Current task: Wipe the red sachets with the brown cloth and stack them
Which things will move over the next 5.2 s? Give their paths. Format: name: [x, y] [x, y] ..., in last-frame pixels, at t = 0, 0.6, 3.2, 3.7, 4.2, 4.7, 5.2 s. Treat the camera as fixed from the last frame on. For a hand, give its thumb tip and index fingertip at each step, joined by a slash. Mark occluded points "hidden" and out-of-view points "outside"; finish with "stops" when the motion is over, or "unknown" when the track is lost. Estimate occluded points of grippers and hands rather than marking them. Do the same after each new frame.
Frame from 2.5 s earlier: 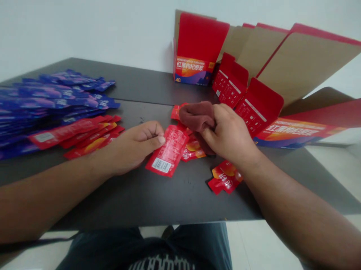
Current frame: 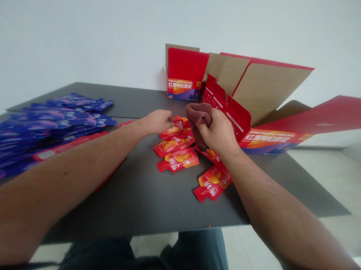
brown cloth: [198, 119] [179, 135] [172, 144] [163, 157] [157, 174] [165, 156] [171, 146]
red sachet: [172, 130] [156, 150] hidden [147, 143] [147, 143] [146, 140] [144, 146]
left hand: [172, 123]/[171, 123] [158, 138]/[155, 140] unknown
right hand: [198, 122]/[201, 118] [184, 139]/[182, 133] [178, 149]/[176, 144] [176, 160]/[171, 158] [172, 165]/[167, 163] [178, 158]/[175, 156] [181, 152]/[178, 151]

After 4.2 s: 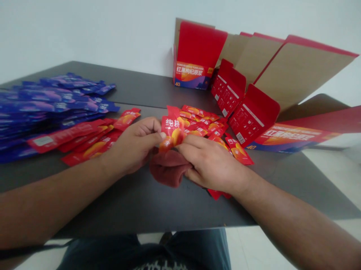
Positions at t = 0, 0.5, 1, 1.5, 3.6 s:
brown cloth: [169, 168] [178, 149] [185, 138] [176, 152] [185, 139]
right hand: [186, 159]/[180, 156] [191, 152]/[189, 150] [195, 146]/[194, 144] [193, 151]/[189, 149] [192, 144]/[188, 138]

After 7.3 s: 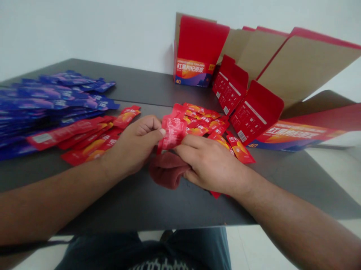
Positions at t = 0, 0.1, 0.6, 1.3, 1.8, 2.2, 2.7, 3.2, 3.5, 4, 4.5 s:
brown cloth: [168, 170] [169, 169] [177, 148] [188, 130] [193, 126] [186, 135] [190, 130] [190, 129] [181, 142] [201, 119] [206, 115]
red sachet: [171, 135] [171, 134] [169, 131] [171, 150] [171, 149] [170, 155] [170, 151] [170, 150] [166, 150] [173, 151] [151, 113]
left hand: [168, 132]/[159, 136] [168, 131]/[159, 136] [170, 132]/[159, 134] [175, 136]/[162, 138] [170, 140]/[162, 144] [171, 140]/[163, 143] [171, 141]/[164, 142] [171, 139]/[162, 141] [170, 136]/[160, 137] [172, 141]/[165, 143] [144, 107]/[141, 111]
right hand: [183, 162]/[177, 157] [183, 164]/[177, 160] [193, 150]/[187, 147] [196, 142]/[193, 138] [198, 135]/[197, 130] [197, 137]/[196, 133] [197, 138]/[195, 133] [196, 139]/[194, 135] [194, 149]/[189, 146] [203, 127]/[203, 120] [206, 119]/[205, 112]

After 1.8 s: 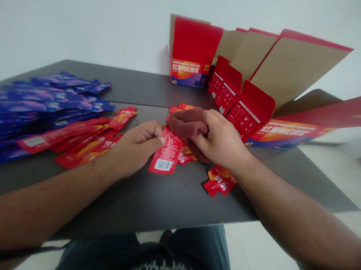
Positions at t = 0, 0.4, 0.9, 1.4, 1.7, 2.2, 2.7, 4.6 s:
brown cloth: [189, 126] [182, 135] [186, 130] [185, 129] [177, 142] [196, 120] [201, 116] [203, 112]
red sachet: [167, 150] [167, 156] [166, 152] [166, 150] [162, 151] [170, 151] [146, 114] hidden
left hand: [166, 141]/[158, 145] [167, 140]/[159, 144] [167, 141]/[161, 143] [167, 139]/[158, 142] [166, 136]/[156, 138] [168, 141]/[161, 144] [140, 109]/[136, 112] unknown
right hand: [194, 135]/[193, 130] [193, 137]/[192, 133] [193, 138]/[191, 134] [192, 140]/[190, 135] [190, 150]/[185, 146] [199, 127]/[199, 121] [201, 119]/[200, 113] [204, 116]/[206, 113]

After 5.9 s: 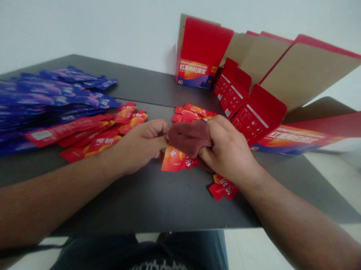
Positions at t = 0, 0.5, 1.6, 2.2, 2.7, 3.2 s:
brown cloth: [190, 138] [193, 132] [176, 162] [177, 159] [190, 135] [196, 128]
red sachet: [174, 155] [175, 155] hidden [180, 134] [174, 156] [176, 152]
right hand: [200, 142]/[198, 141] [200, 139]/[198, 135] [191, 156]/[185, 153] [191, 157]/[188, 154] [198, 142]/[195, 136] [202, 138]/[200, 132]

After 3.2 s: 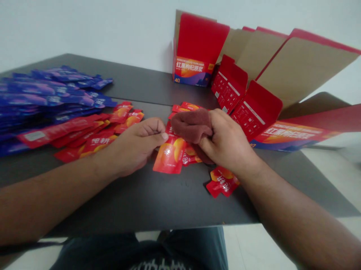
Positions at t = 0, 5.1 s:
brown cloth: [192, 126] [187, 148]
left hand: [175, 138]/[163, 139] [168, 141]/[175, 129]
right hand: [199, 135]/[196, 129] [181, 151]/[174, 138]

